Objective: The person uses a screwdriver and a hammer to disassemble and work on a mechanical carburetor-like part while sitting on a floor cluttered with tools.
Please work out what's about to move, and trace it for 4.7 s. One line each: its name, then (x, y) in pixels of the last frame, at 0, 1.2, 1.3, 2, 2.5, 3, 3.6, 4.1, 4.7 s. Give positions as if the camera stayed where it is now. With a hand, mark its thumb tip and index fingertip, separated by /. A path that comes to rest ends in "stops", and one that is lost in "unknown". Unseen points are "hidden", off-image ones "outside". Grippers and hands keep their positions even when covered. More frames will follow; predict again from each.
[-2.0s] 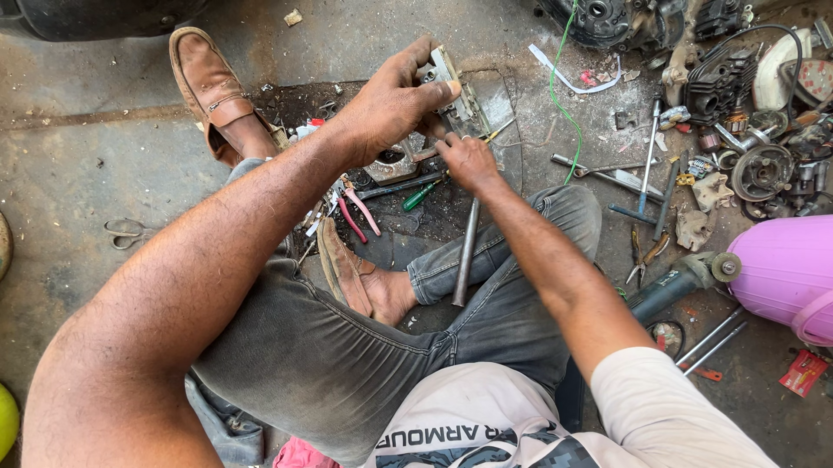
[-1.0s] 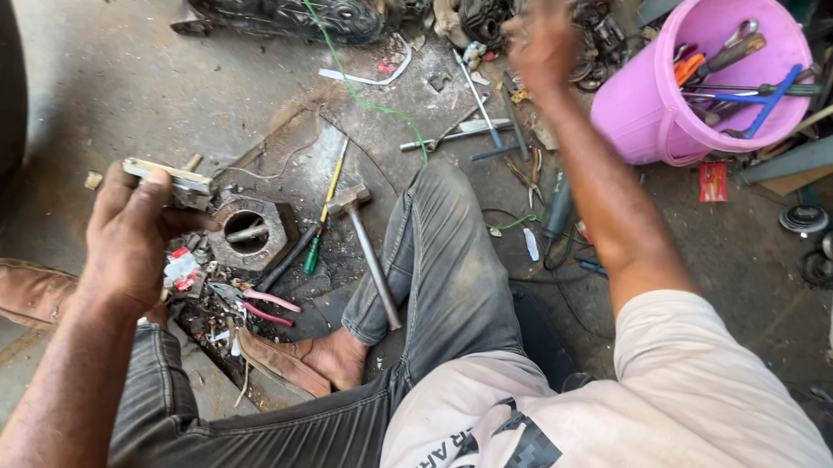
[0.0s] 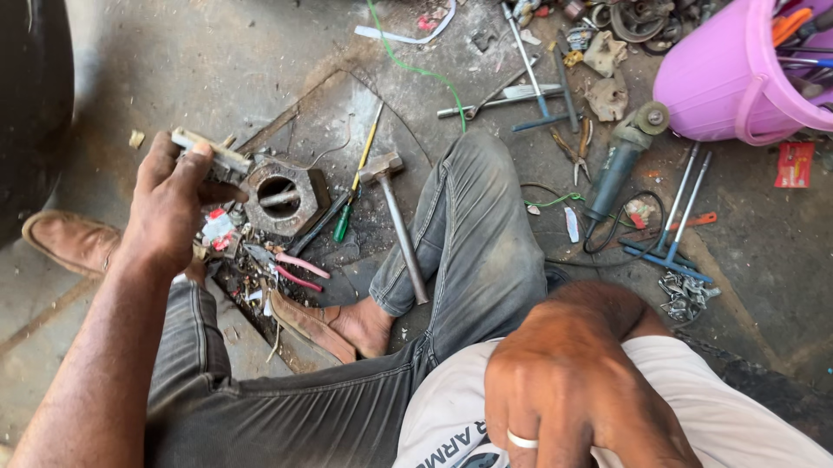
small grey metal mechanical part: (216, 159) (268, 195) (272, 200) (287, 207) (290, 206) (286, 203) (288, 202) (285, 205) (281, 199)
left hand: (199, 150)/(210, 152) (278, 197)/(269, 191) (281, 205)/(267, 195) (297, 214)/(287, 216) (300, 211)/(290, 217) (293, 216)/(281, 207) (296, 214)/(281, 206) (265, 210)/(253, 212) (275, 193)/(239, 200)
right hand: outside/(633, 429) (387, 251)/(361, 231) (385, 242)/(366, 228) (357, 231)/(355, 221) (362, 231)/(360, 223) (369, 215)/(371, 210) (358, 219)/(360, 214) (359, 202)/(363, 199) (361, 211)/(365, 206)

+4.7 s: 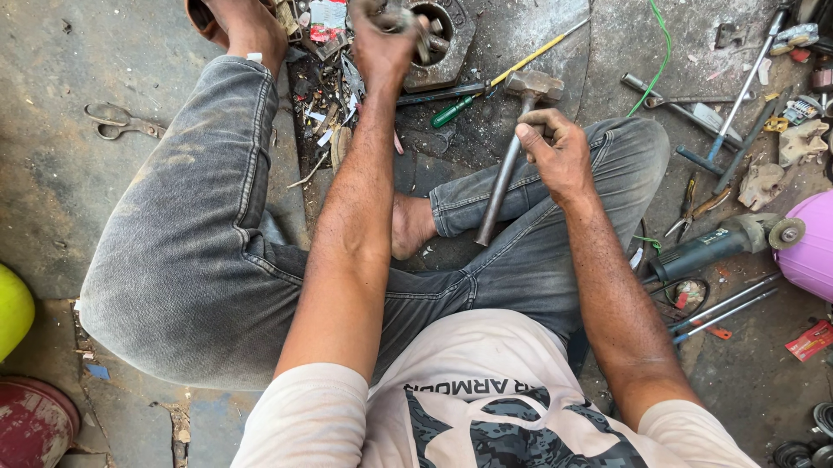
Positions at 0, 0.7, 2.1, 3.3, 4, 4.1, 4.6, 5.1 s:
small grey metal mechanical part: (419, 39) (422, 39) (430, 44) (430, 45) (435, 46) (434, 50) stops
left hand: (419, 28)/(376, 5) (417, 22)/(392, 44) (406, 42)/(406, 51) (402, 28)/(423, 12) (413, 37)/(422, 14) (415, 40)/(423, 20) (417, 51)/(424, 24) (420, 61)/(413, 11)
right hand: (517, 129)/(519, 123) (510, 132)/(513, 128) (514, 128)/(515, 124) (511, 122)/(514, 118) (450, 130)/(447, 113) (439, 122)/(446, 109) (439, 127)/(453, 123) (476, 148)/(479, 128)

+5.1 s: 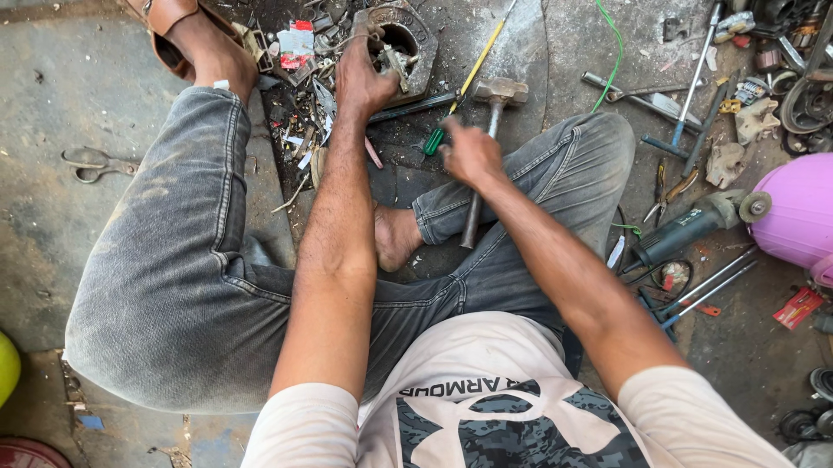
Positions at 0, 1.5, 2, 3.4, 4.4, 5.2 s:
yellow screwdriver with green handle: (466, 86) (475, 154) (473, 153) (409, 144) (428, 104) (428, 94)
left hand: (385, 71)/(373, 23) (405, 85)/(375, 35) (410, 84)/(377, 36) (413, 86)/(385, 44) (409, 95)/(376, 50) (412, 97)/(385, 59)
right hand: (447, 150)/(448, 131) (517, 195)/(524, 178) (512, 194)/(521, 179) (458, 209)/(462, 192) (458, 192)/(466, 208) (473, 211)/(488, 207)

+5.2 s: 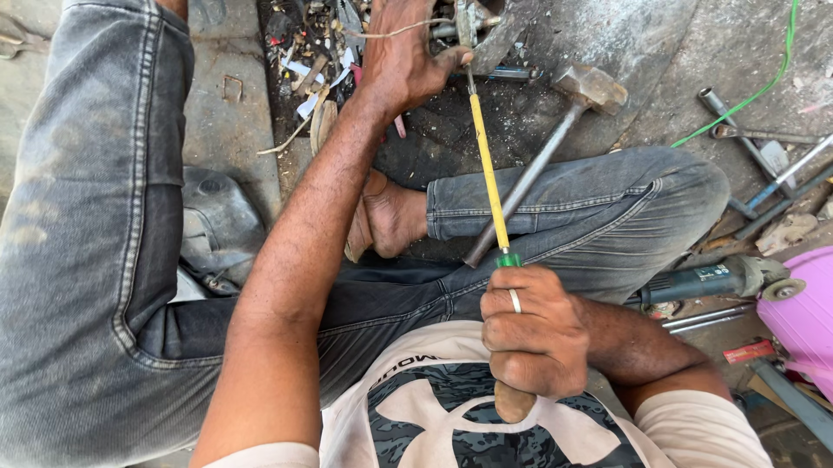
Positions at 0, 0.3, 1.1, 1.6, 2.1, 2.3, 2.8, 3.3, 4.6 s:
small grey metal mechanical part: (465, 23) (466, 27) (477, 1) outside outside outside (478, 0) stops
yellow screwdriver with green handle: (495, 202) (485, 207) (458, 285) (494, 248) (568, 205) (566, 194) (576, 185) (594, 161) (616, 137)
left hand: (466, 54)/outside (467, 54)/outside (480, 34)/outside (494, 11)/outside outside (490, 17)/outside (476, 27)/outside (481, 24)/outside (483, 20)/outside
right hand: (492, 403)/(512, 357) (454, 426)/(511, 363) (451, 385)/(470, 351) (515, 316)/(539, 296) (616, 289)/(622, 257) (597, 242)/(588, 254) (605, 225)/(619, 216) (621, 215)/(669, 200) (650, 166)/(664, 156)

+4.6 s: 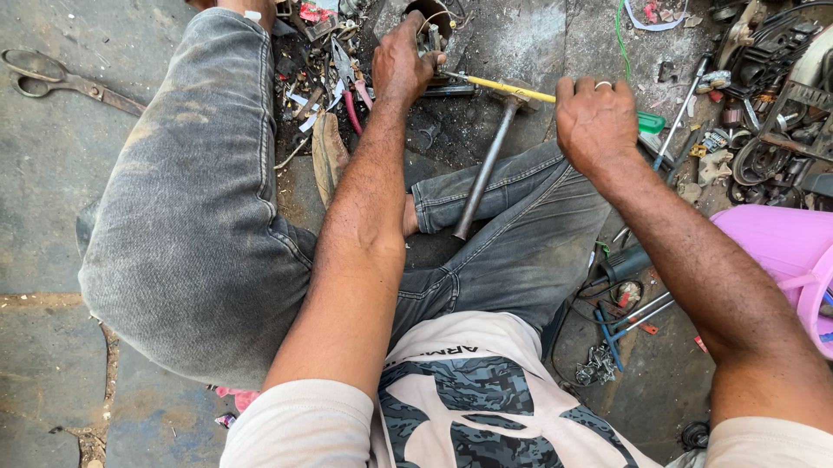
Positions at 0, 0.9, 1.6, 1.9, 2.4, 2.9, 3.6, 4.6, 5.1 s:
small grey metal mechanical part: (432, 40) (429, 40) (429, 43) (429, 43) (428, 45) (423, 49) (427, 51) outside outside
yellow screwdriver with green handle: (547, 97) (555, 88) (558, 90) (560, 91) (565, 77) (488, 88) (484, 99) (600, 38) (631, 42)
left hand: (440, 54)/(426, 21) (438, 55)/(423, 26) (437, 57)/(420, 21) (436, 57)/(421, 21) (432, 58)/(414, 24) (433, 64)/(412, 35) (435, 66)/(409, 36) (577, 52)/outside outside
right hand: (574, 109)/(580, 101) (560, 83)/(556, 80) (527, 84)/(531, 84) (515, 87)/(528, 90) (507, 75)/(501, 74) (438, 83)/(449, 80) (451, 80)/(449, 72) (581, 3)/outside (603, 6)/(595, 9)

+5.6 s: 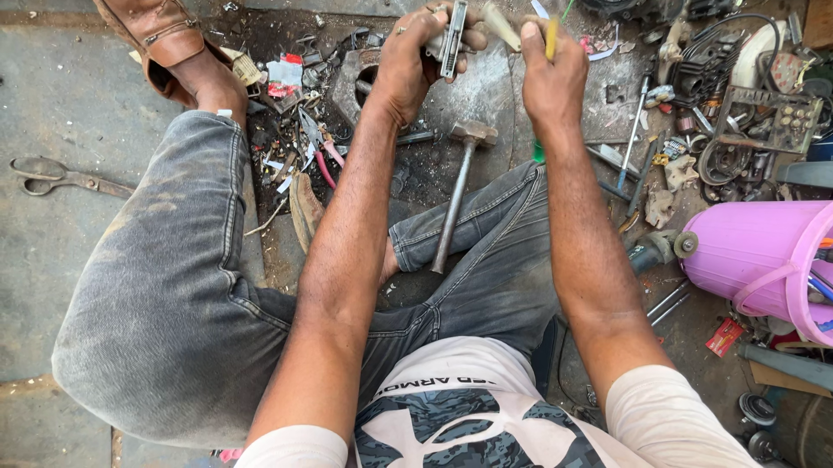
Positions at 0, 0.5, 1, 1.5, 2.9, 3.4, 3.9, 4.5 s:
small grey metal mechanical part: (450, 39) (455, 36) (477, 33) (494, 27) (498, 30) (491, 41) (473, 36) (370, 76)
yellow screwdriver with green handle: (548, 65) (540, 72) (530, 83) (550, 84) (531, 95) (513, 103) (542, 153) (469, 162)
small flat beige strip: (501, 26) hidden hidden hidden hidden hidden hidden (443, 66)
left hand: (433, 20)/(465, 16) (437, 23)/(470, 19) (459, 59)/outside (477, 44)/(482, 11) (449, 17)/(481, 11) (454, 20)/(498, 20) (437, 14)/(476, 12) (378, 77)/(381, 68)
right hand: (530, 34)/(521, 31) (489, 56)/(495, 46) (473, 70)/(490, 53) (520, 48)/(513, 51) (521, 59)/(503, 73) (506, 66)/(483, 82) (519, 138)/(516, 133) (490, 215)/(491, 191)

